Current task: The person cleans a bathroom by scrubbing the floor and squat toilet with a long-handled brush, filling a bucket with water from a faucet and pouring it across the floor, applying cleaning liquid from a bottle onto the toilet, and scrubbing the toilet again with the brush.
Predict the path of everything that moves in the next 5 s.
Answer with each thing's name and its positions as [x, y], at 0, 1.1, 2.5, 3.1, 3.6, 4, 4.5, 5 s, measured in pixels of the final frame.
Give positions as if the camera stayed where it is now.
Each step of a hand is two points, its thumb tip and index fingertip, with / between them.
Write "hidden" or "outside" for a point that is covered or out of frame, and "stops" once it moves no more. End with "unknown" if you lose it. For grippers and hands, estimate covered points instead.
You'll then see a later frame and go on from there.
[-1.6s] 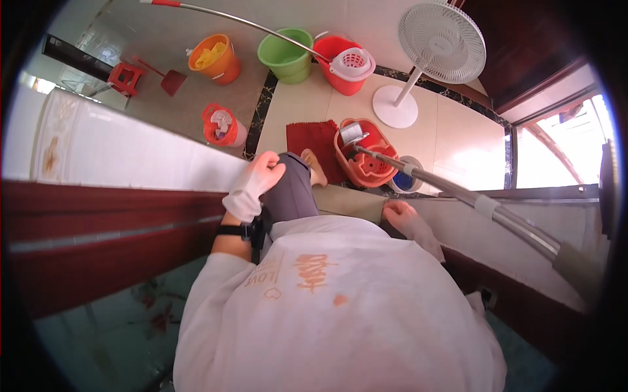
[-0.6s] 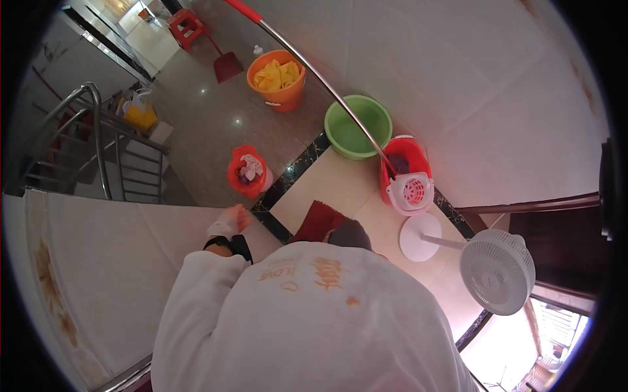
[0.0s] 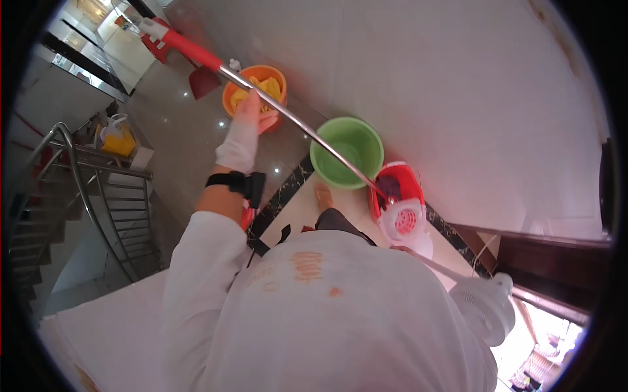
white cleaner bottle with blue label: [235, 65] [235, 65] [234, 76] [170, 131] [199, 253] [275, 311] [336, 379] outside
mop with red-tipped metal handle: [289, 116] [328, 46] hidden hidden hidden hidden hidden hidden
left hand: [256, 92]/[265, 95] [162, 167]/[164, 169] [182, 147]/[184, 149] [175, 151]/[171, 167] [204, 246]/[192, 274] [272, 305]/[274, 330] [326, 379]/[340, 384] outside
right hand: [391, 245]/[389, 246] [270, 78]/[275, 79] [228, 70]/[232, 66] [168, 122]/[166, 119] [180, 257]/[172, 265] [246, 331]/[231, 331] outside outside

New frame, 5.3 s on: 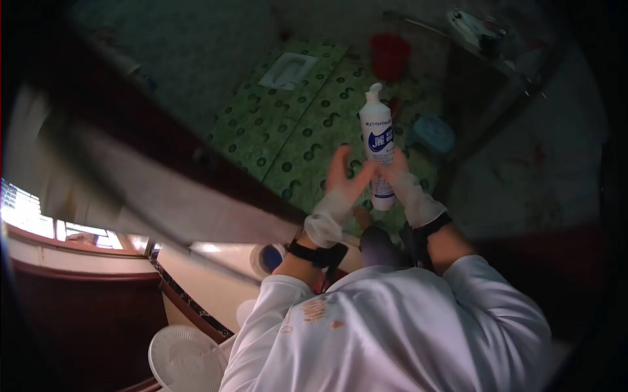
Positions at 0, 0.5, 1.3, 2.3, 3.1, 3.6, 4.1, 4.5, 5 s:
white cleaner bottle with blue label: [379, 147] [353, 60] [303, 42] [316, 31] [307, 22] [313, 40] [322, 41] [321, 42] [345, 29]
left hand: [367, 168]/[345, 150] [280, 160]/[280, 165] [280, 168]/[283, 171] [288, 103]/[291, 107] [297, 105]/[300, 107] [297, 104]/[300, 107] [303, 104]/[306, 109] [295, 99]/[298, 103] [296, 95]/[299, 99]
right hand: [367, 164]/[377, 146] [354, 69]/[358, 65] [304, 47]/[308, 46] [316, 34]/[319, 33] [305, 25]/[307, 26] [316, 40]/[318, 40] [324, 42]/[328, 42] [321, 44]/[323, 45] [342, 31]/[344, 32]

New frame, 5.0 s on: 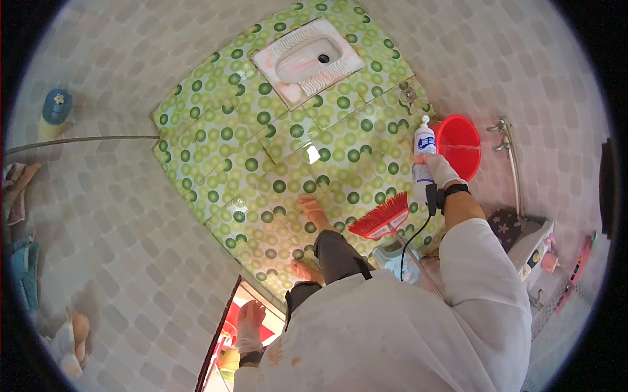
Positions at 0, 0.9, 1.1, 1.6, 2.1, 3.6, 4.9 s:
white cleaner bottle with blue label: [425, 154] [390, 225] [380, 238] [373, 230] [398, 227] [349, 299] [300, 347]
left hand: [249, 301]/[254, 300] [244, 336]/[246, 334] [247, 345]/[249, 343] [266, 351]/[267, 349] [280, 349]/[280, 345] [236, 366]/[237, 364] [283, 378]/[268, 358]
right hand: [417, 156]/[418, 157] [381, 228]/[385, 226] [371, 242]/[376, 238] [362, 238]/[365, 230] [383, 238]/[395, 219] [341, 306]/[345, 301] [297, 356]/[301, 339]

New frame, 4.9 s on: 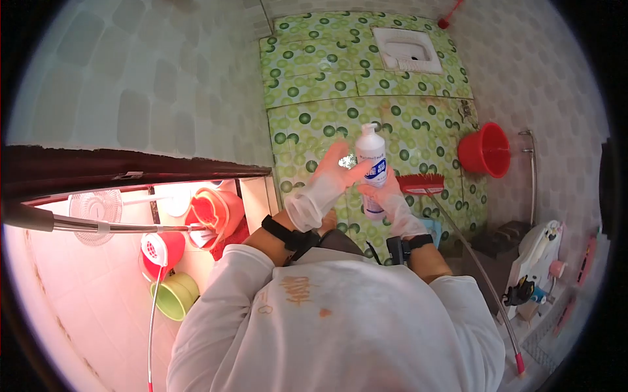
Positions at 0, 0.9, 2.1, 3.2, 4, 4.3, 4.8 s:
white cleaner bottle with blue label: [373, 171] [323, 141] [327, 219] [305, 229] [289, 230] [309, 241] [296, 265]
left hand: [366, 161]/[346, 145] [198, 248]/[201, 245] [179, 249]/[184, 242] [272, 244]/[277, 214] [281, 197]/[285, 209] [310, 226]/[312, 220] [294, 274]/[313, 254]
right hand: [362, 185]/[376, 164] [324, 158]/[330, 152] [315, 230]/[323, 227] [291, 238]/[317, 228] [282, 246]/[309, 223] [296, 253]/[324, 236] [300, 277]/[306, 272]

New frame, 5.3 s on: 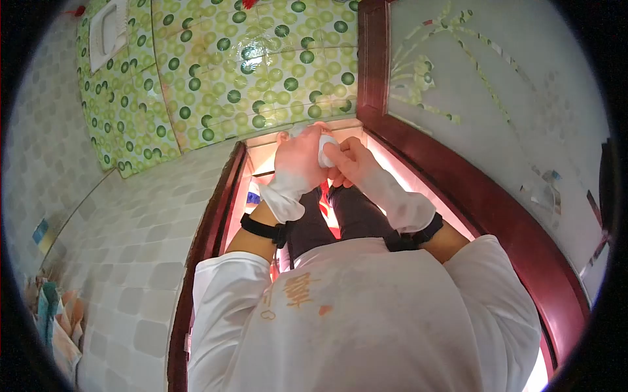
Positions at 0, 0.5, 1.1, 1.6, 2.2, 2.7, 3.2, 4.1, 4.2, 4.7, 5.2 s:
white cleaner bottle with blue label: [322, 147] [331, 142] [365, 146] [367, 143] hidden hidden hidden hidden hidden hidden [364, 148]
long-handled red scrub broom: [249, 3] [249, 3] [249, 3] [249, 3] [249, 3] [249, 3] hidden hidden hidden outside hidden
left hand: [334, 163]/[323, 129] [348, 166]/[347, 142] [285, 171]/[272, 161] [285, 181]/[273, 177] [263, 181]/[257, 179] unknown
right hand: [330, 146]/[334, 148] [350, 150]/[353, 162] [368, 145]/[374, 147] [376, 155]/[379, 158] [369, 109]/[367, 116] outside unknown

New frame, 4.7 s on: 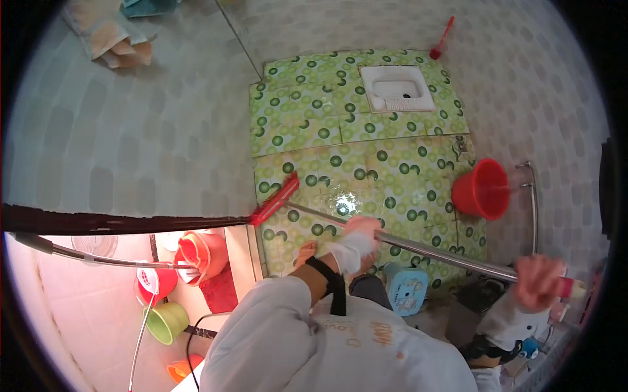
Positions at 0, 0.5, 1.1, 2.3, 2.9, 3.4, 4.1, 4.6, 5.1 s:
long-handled red scrub broom: [412, 246] [476, 248] [465, 239] [472, 240] [395, 178] [368, 151] [370, 104] [357, 117] [382, 147]
left hand: [380, 236]/[380, 233] [448, 239]/[447, 235] [431, 228]/[431, 224] [450, 228]/[449, 224] [358, 176]/[357, 174] [344, 156]/[342, 154] [351, 110]/[344, 107] [332, 119]/[328, 118] [364, 145]/[359, 144]
right hand: [557, 281]/[544, 297] [575, 289]/[573, 291] [563, 277]/[555, 285] [574, 318]/[567, 319] [502, 168]/[498, 165] [460, 121]/[462, 118] [461, 67]/[461, 55] [411, 67]/[431, 69] [480, 125]/[485, 120]

